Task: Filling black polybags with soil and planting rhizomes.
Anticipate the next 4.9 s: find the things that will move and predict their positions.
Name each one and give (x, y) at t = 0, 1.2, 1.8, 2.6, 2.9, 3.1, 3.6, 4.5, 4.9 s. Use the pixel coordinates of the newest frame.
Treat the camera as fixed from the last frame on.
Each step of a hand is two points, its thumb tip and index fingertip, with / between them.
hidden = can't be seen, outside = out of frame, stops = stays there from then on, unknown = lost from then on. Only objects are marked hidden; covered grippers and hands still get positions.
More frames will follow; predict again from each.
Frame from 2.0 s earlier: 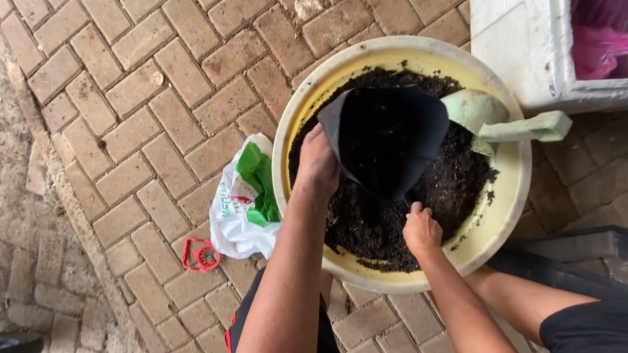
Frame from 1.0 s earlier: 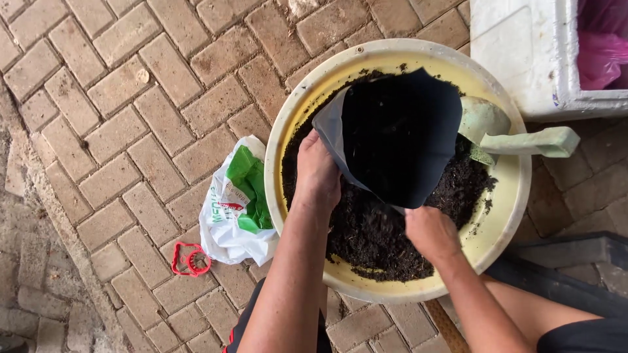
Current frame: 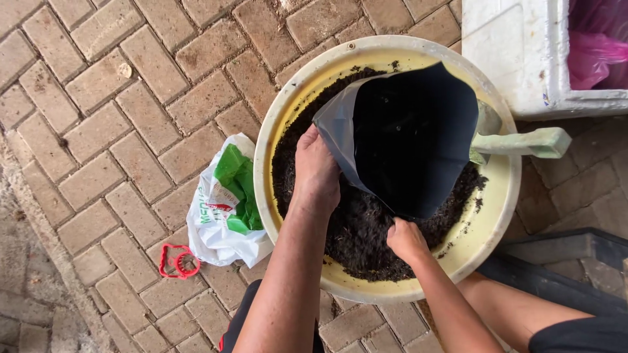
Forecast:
black polybag: (404, 140) (386, 113) (393, 108) (383, 102) (375, 93) (340, 94) (375, 93) (393, 101) (404, 111)
red-handled trowel: (394, 220) hidden hidden (356, 183) (376, 199) (312, 218) (410, 208) (381, 204) (436, 195)
left hand: (338, 120)/(348, 119) (322, 111)/(334, 111) (328, 109)/(341, 109) (325, 105)/(335, 106) (322, 101)/(330, 98) (319, 104)/(322, 99) (332, 100)/(334, 105) (337, 103)/(349, 106) (339, 108)/(350, 104)
right hand: (396, 228)/(398, 220) (440, 188)/(440, 187) (410, 181)/(414, 183) (365, 188)/(365, 181) (384, 209)/(388, 219) (319, 222)/(323, 224) (411, 211)/(410, 221) (387, 210)/(387, 216) (436, 202)/(443, 212)

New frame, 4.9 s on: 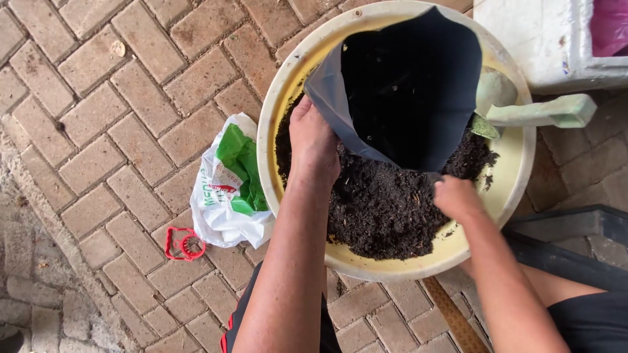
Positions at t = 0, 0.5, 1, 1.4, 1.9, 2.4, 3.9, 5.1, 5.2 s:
black polybag: (397, 91) (387, 107) (330, 143) (347, 157) (412, 155) (398, 176) (380, 111) (409, 156) (415, 165)
red-handled trowel: (436, 179) (408, 204) (402, 214) (468, 226) (473, 189) (439, 171) (391, 195) (539, 212) (523, 202)
left hand: (327, 91)/(340, 86) (312, 99)/(325, 92) (281, 112)/(295, 114) (301, 123)/(309, 134) (361, 134)/(376, 135) (356, 118)/(391, 130) (342, 124)/(354, 122) (361, 147)/(384, 154) (371, 149)/(394, 157)
right hand: (435, 186)/(443, 197) (402, 200)/(402, 207) (395, 201)/(396, 206) (469, 204)/(463, 201) (459, 161)/(461, 180) (455, 176)/(463, 173) (389, 196)/(390, 193) (535, 189)/(534, 219) (513, 175)/(513, 201)

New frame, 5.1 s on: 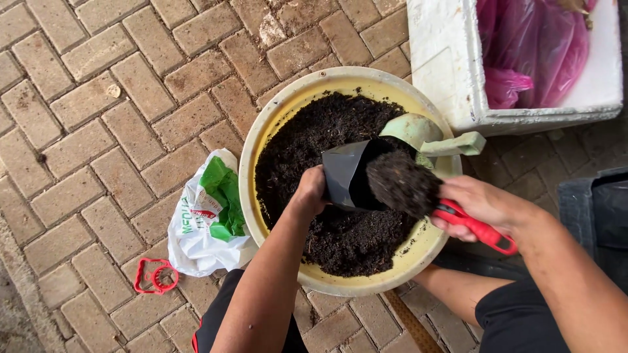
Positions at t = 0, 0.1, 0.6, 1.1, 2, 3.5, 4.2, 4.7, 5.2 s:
black polybag: (358, 175) (363, 181) (372, 177) (366, 178) (336, 142) (371, 179) (368, 174) (363, 157) (360, 170)
red-handled trowel: (438, 204) (428, 197) (404, 171) (420, 191) (373, 239) (409, 179) (430, 209) (413, 222) hidden
left hand: (321, 167)/(340, 173) (329, 169)/(347, 175) (334, 163)/(356, 167) (324, 153)/(355, 160) (286, 127)/(322, 134) (327, 156)/(352, 168) (323, 151)/(352, 159) (313, 143)/(343, 146) (311, 148)/(344, 151)
right hand: (434, 188)/(435, 209) (420, 179)/(422, 198) (409, 180)/(416, 183) (440, 205)/(448, 209) (369, 230)/(372, 223) (421, 191)/(426, 189) (440, 225)/(445, 229) (424, 233)/(423, 224) (365, 220)/(365, 219)

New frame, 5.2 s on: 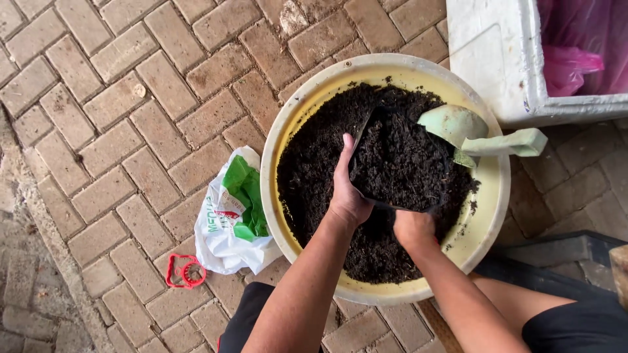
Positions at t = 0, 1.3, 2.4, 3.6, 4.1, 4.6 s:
black polybag: (400, 159) (408, 166) (416, 188) outside outside outside
left hand: (343, 135)/(381, 136) (334, 151)/(372, 136) (367, 163)/(373, 168) outside outside outside
right hand: (403, 212)/(403, 210) (450, 214)/(446, 221) (462, 198)/(458, 199) outside outside outside

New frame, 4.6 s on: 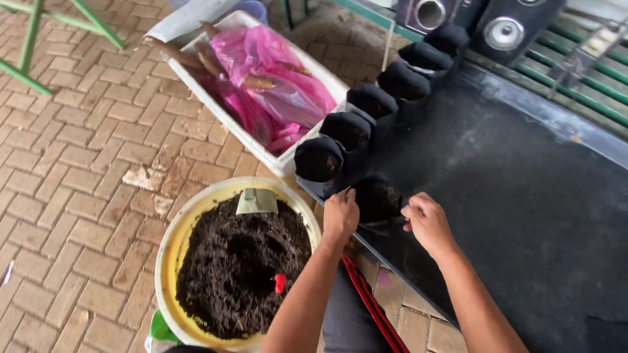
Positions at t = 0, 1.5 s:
left hand: (351, 189)/(354, 181) (351, 175)/(349, 183)

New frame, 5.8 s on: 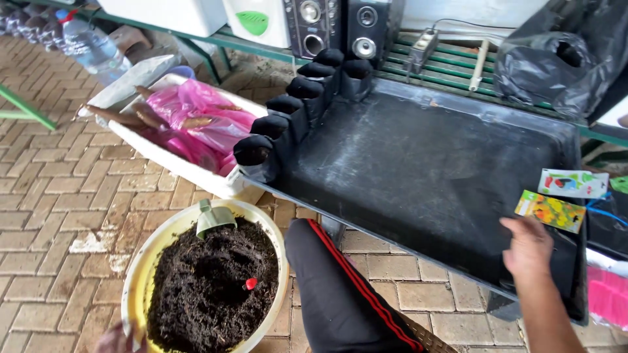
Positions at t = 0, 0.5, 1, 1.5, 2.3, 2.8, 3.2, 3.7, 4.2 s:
black polybag: hidden (259, 278) (260, 279) (259, 275) (250, 295) (253, 287) (250, 264) (241, 256) (232, 268)
right hand: (503, 222)/(513, 222) (266, 265)/(273, 262) (257, 267)/(260, 275) (267, 273)/(271, 274) (245, 289)/(247, 280) (249, 271)/(250, 270) (268, 242)/(270, 241) (268, 248)/(257, 244) (243, 264)/(238, 258)

